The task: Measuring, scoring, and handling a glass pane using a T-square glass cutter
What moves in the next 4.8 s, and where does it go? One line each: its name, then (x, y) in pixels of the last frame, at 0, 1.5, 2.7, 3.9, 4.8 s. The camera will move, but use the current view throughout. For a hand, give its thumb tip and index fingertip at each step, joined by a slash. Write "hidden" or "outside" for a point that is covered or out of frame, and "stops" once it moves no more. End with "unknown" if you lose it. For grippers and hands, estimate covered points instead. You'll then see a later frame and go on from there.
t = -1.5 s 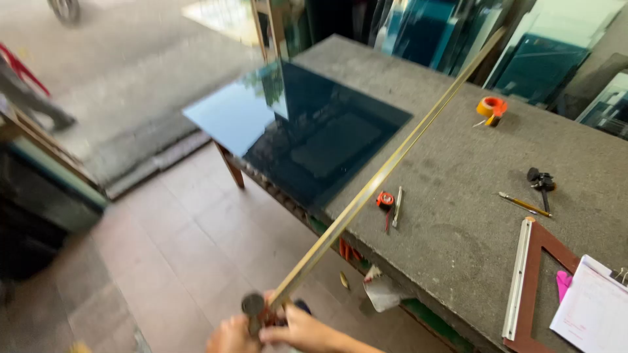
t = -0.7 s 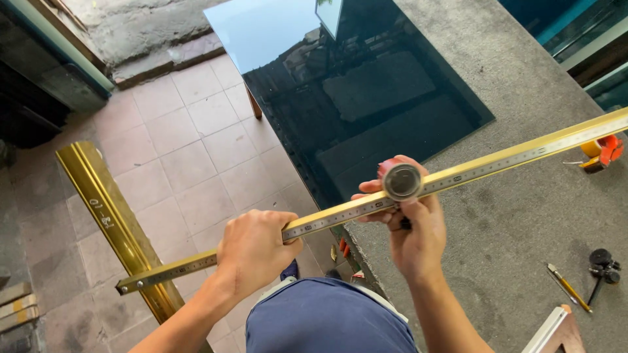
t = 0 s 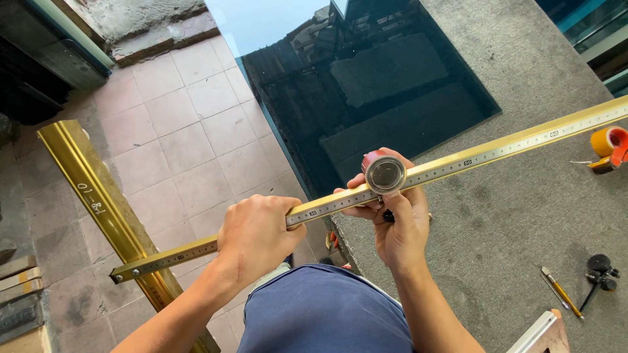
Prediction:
gold T-square glass cutter: (373, 191) (360, 202) (314, 225) (198, 97) outside
left hand: (287, 223)/(303, 223) (283, 244)/(288, 252) (251, 258)/(241, 265) (144, 133)/(156, 137) outside
right hand: (385, 185)/(380, 155) (375, 222)/(370, 226) (302, 240)/(330, 255) (186, 99)/(181, 77) outside

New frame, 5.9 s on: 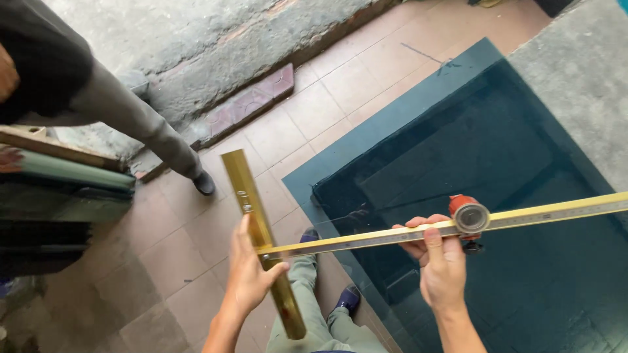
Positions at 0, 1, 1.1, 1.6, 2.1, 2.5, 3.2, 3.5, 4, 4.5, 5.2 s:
gold T-square glass cutter: (451, 227) (405, 159) (405, 157) (443, 203) (425, 183) (442, 209) (429, 200) (429, 195) (429, 195) (429, 184) (378, 121)
left hand: (287, 265)/(247, 214) (303, 227)/(292, 214) (303, 227)/(296, 214) (338, 272)/(331, 261) (316, 243)/(313, 238) (334, 267)/(329, 259) (325, 257)/(320, 244) (322, 254)/(318, 248) (322, 254)/(318, 249) (334, 257)/(329, 252) (297, 195)/(294, 193)
right hand: (430, 229)/(428, 222) (404, 148)/(396, 150) (404, 146)/(395, 147) (451, 192)/(438, 194) (425, 168)/(415, 170) (443, 193)/(433, 195) (429, 183)/(422, 185) (428, 178)/(420, 180) (428, 176)/(420, 178) (437, 173)/(426, 175) (387, 113)/(379, 117)

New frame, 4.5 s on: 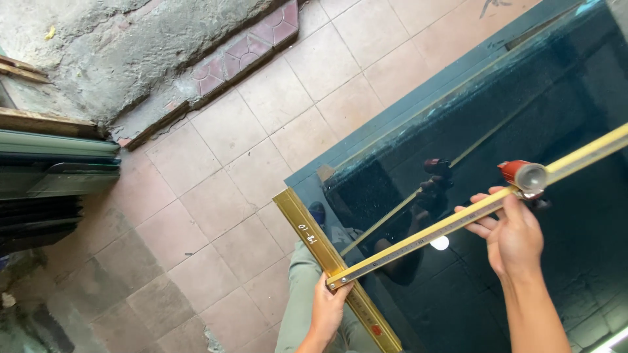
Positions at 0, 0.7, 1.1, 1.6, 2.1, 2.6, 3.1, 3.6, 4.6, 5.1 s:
gold T-square glass cutter: (491, 203) (424, 106) (421, 103) (431, 113) (423, 96) (425, 93) (424, 95) (429, 106) (415, 93) (461, 147)
left hand: (353, 278)/(346, 268) (307, 203)/(303, 197) (304, 200)/(302, 194) (312, 209)/(309, 205) (305, 194)/(301, 189) (305, 196)/(301, 192) (305, 194)/(302, 190) (312, 206)/(306, 204) (306, 193)/(299, 190) (333, 242)/(327, 237)
right hand: (511, 194)/(491, 194) (439, 94)/(425, 99) (436, 88)/(423, 93) (444, 99)/(431, 104) (431, 82)/(414, 93) (436, 67)/(461, 57) (450, 89)/(431, 102) (445, 92)/(427, 96) (438, 66)/(420, 75) (480, 133)/(461, 136)

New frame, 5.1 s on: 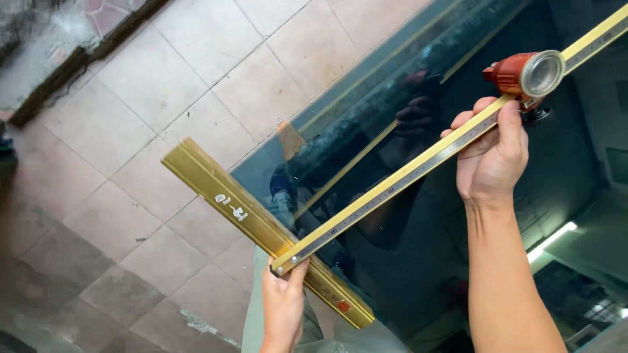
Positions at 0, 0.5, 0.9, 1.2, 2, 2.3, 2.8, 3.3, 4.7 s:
gold T-square glass cutter: (476, 126) (529, 269) (567, 285) (529, 221) (433, 31) (430, 30) (480, 155) (548, 292) outside
right hand: (509, 107)/(478, 109) (555, 262)/(527, 254) (599, 292)/(571, 287) (558, 215)/(531, 215) (457, 10)/(427, 22) (454, 8)/(426, 23) (513, 145)/(486, 152) (585, 299)/(562, 302) outside

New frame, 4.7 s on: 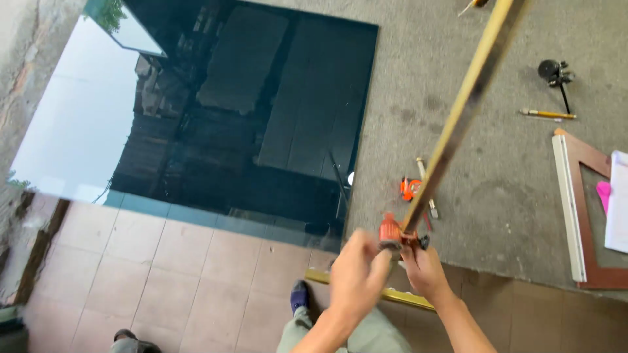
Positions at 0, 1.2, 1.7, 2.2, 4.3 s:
gold T-square glass cutter: (417, 206) (570, 317) (511, 274) hidden (486, 259)
left hand: (385, 259)/(377, 256) (227, 333)/(232, 320) unknown
right hand: (404, 247)/(400, 255) (590, 330)/(542, 311) (566, 269)/(532, 254) unknown

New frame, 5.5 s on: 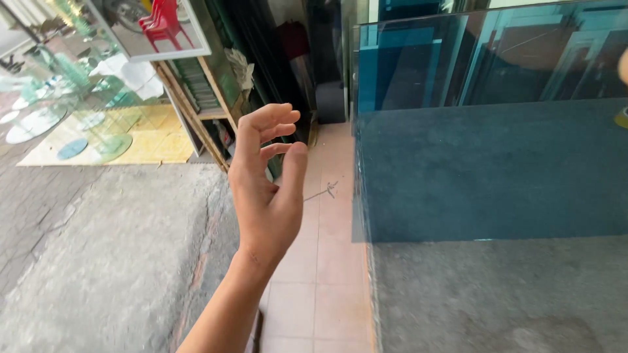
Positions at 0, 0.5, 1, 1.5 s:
dark blue tinted glass pane: hidden hidden (481, 142) (423, 88)
left hand: (294, 141)/(289, 112) (267, 91)/(272, 87) (258, 122)/(260, 125) (339, 44)/(346, 58)

